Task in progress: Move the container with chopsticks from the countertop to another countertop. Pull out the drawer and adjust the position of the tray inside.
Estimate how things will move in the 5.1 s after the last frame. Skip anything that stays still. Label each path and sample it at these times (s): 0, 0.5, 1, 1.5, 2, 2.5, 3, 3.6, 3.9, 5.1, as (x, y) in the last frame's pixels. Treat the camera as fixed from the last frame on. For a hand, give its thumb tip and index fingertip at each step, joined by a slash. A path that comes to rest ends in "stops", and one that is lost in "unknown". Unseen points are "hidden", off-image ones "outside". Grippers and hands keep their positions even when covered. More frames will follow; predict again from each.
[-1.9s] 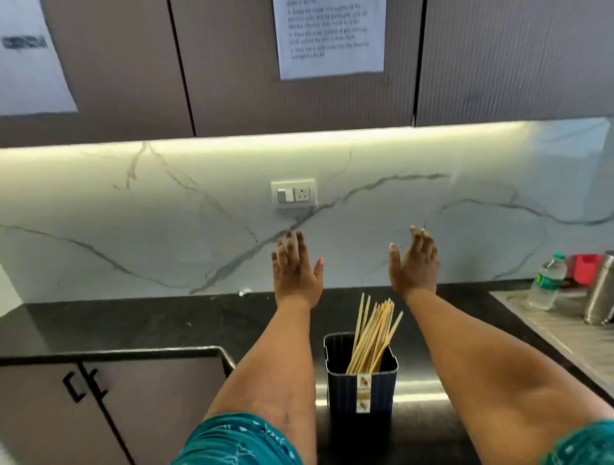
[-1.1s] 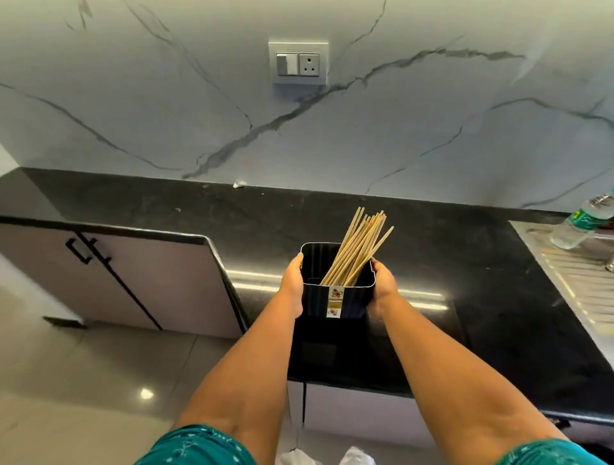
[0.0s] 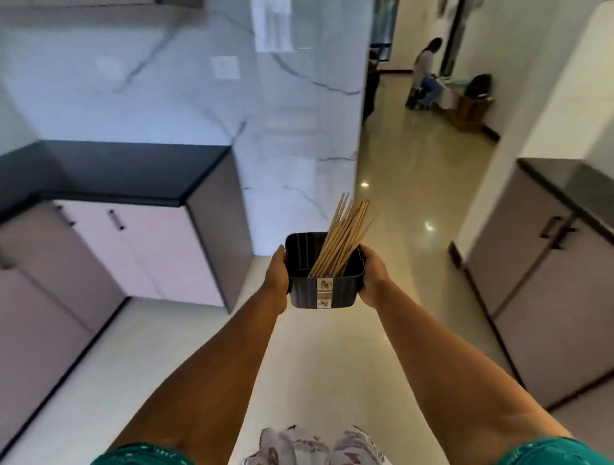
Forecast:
dark ribbed plastic container: (324, 274) (2, 372) outside outside outside outside outside stops
left hand: (273, 250)/(295, 255) outside outside outside outside outside outside outside outside outside
right hand: (347, 249)/(324, 255) (23, 321)/(11, 334) outside outside outside outside outside outside outside outside

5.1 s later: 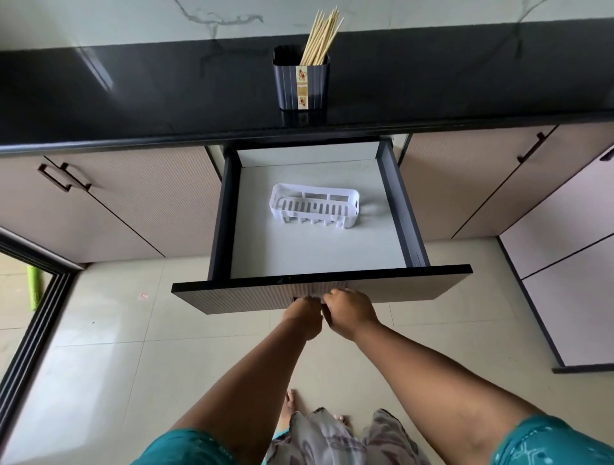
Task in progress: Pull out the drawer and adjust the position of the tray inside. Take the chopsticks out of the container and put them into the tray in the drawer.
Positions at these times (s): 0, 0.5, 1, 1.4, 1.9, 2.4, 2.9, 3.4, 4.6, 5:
kitchen drawer with black handle: (317, 230) (309, 195) stops
bunch of wooden chopsticks: hidden hidden hidden hidden hidden hidden hidden (328, 40) (293, 143) (299, 195)
left hand: (314, 313)/(314, 306) (308, 200)/(308, 196) (278, 199)/(264, 190) (267, 219)/(270, 222) (287, 164)/(276, 151) (307, 45)/(305, 42) (309, 55)/(305, 49) (311, 58)/(306, 46) unknown
right hand: (326, 306)/(328, 305) (320, 191)/(329, 208) (351, 205)/(362, 198) (358, 207)/(358, 199) (351, 165)/(357, 160) (317, 43)/(333, 49) (319, 38)/(329, 49) (326, 38)/(330, 48) (320, 152)/(319, 126) (332, 198)/(319, 187)

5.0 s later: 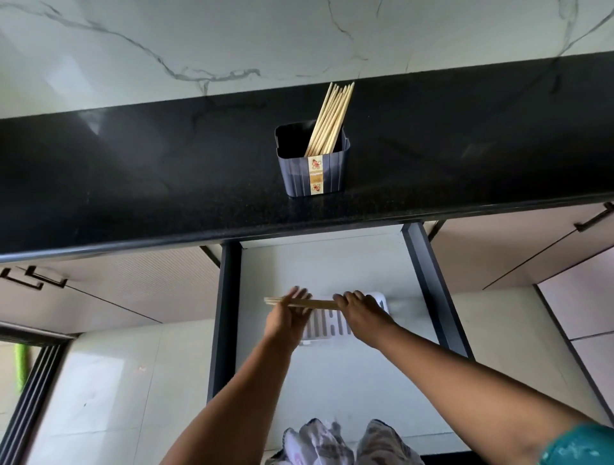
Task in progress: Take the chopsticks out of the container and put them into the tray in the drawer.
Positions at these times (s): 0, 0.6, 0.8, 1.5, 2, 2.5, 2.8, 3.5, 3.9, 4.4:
bunch of wooden chopsticks: (315, 304) (328, 331) (328, 333) (329, 337) stops
bunch of wooden chopsticks: hidden hidden hidden hidden hidden hidden hidden (335, 101) (350, 53) (370, 183)
left hand: (294, 294)/(296, 287) (326, 348)/(307, 323) (324, 346)/(306, 326) (321, 340)/(307, 343) (320, 264)/(322, 259) (310, 142)/(314, 129) (313, 147)/(314, 147) (314, 141)/(298, 115) (345, 105)/(328, 81) (360, 242)/(367, 236)
right hand: (357, 312)/(339, 292) (365, 325)/(353, 314) (373, 326)/(366, 321) (368, 333)/(359, 329) (326, 260)/(327, 263) (323, 130)/(328, 131) (321, 139)/(330, 139) (327, 116)/(330, 118) (338, 61)/(345, 72) (353, 183)/(345, 192)

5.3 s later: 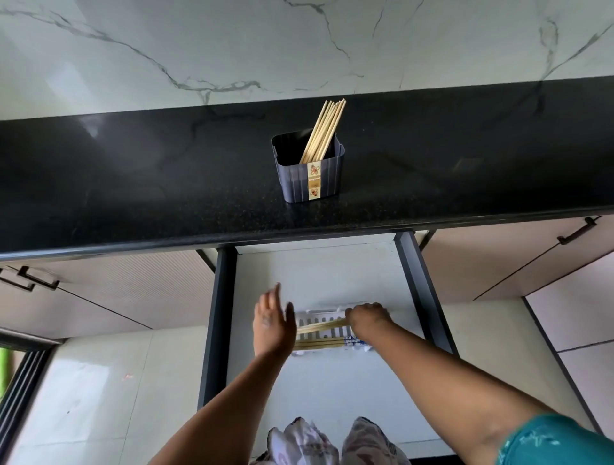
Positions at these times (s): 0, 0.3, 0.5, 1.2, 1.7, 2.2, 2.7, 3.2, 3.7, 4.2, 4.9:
bunch of wooden chopsticks: hidden hidden hidden hidden hidden hidden hidden (322, 121) (332, 104) (352, 113) (335, 260)
left hand: (294, 308)/(284, 290) (319, 344)/(305, 319) (320, 344)/(304, 320) (313, 338)/(301, 320) (325, 264)/(321, 258) (304, 144)/(302, 133) (313, 154)/(309, 141) (313, 151)/(304, 134) (318, 141)/(301, 112) (356, 160)/(354, 153) (306, 278)/(333, 281)
right hand: (359, 320)/(350, 318) (350, 325)/(343, 313) (354, 324)/(341, 308) (355, 330)/(348, 327) (328, 263)/(336, 269) (316, 145)/(322, 148) (310, 138)/(312, 143) (317, 136)/(321, 138) (320, 106)/(330, 108) (339, 127)/(345, 136) (322, 271)/(319, 273)

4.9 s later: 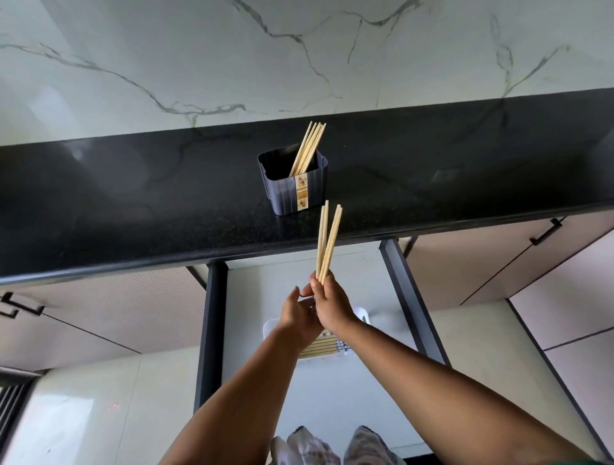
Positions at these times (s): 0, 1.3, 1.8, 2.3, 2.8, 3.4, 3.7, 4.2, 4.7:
bunch of wooden chopsticks: (323, 268) (314, 327) (315, 328) (315, 329) hidden hidden hidden hidden hidden
left hand: (296, 288)/(322, 290) (324, 355)/(289, 326) (313, 360)/(289, 325) (307, 361)/(282, 332) (254, 324)/(257, 338) (258, 324)/(268, 334) (258, 323)/(269, 331) (274, 293)/(266, 293) (286, 173)/(277, 160)
right hand: (311, 279)/(308, 282) (325, 338)/(338, 315) (319, 353)/(334, 316) (325, 354)/(339, 316) (376, 308)/(370, 309) (366, 304)/(359, 321) (367, 304)/(360, 321) (355, 286)/(363, 288) (303, 162)/(304, 168)

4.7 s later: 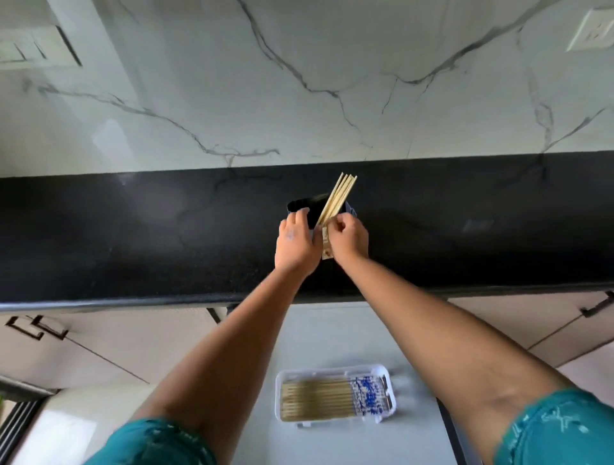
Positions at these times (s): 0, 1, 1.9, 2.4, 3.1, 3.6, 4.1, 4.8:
bunch of wooden chopsticks: hidden (333, 193) (363, 246) (349, 358) (331, 395) stops
left hand: (314, 226)/(306, 212) (315, 218)/(306, 194) (366, 290)/(367, 280) (320, 399)/(326, 401) (276, 405)/(284, 410) (302, 402)/(297, 377) (315, 421)/(306, 407) (317, 423)/(307, 382)
right hand: (332, 216)/(333, 221) (324, 204)/(326, 205) (350, 259)/(355, 259) (361, 380)/(354, 373) (359, 396)/(349, 390) (359, 400)/(346, 395) (345, 403)/(353, 387) (346, 417)/(357, 404)

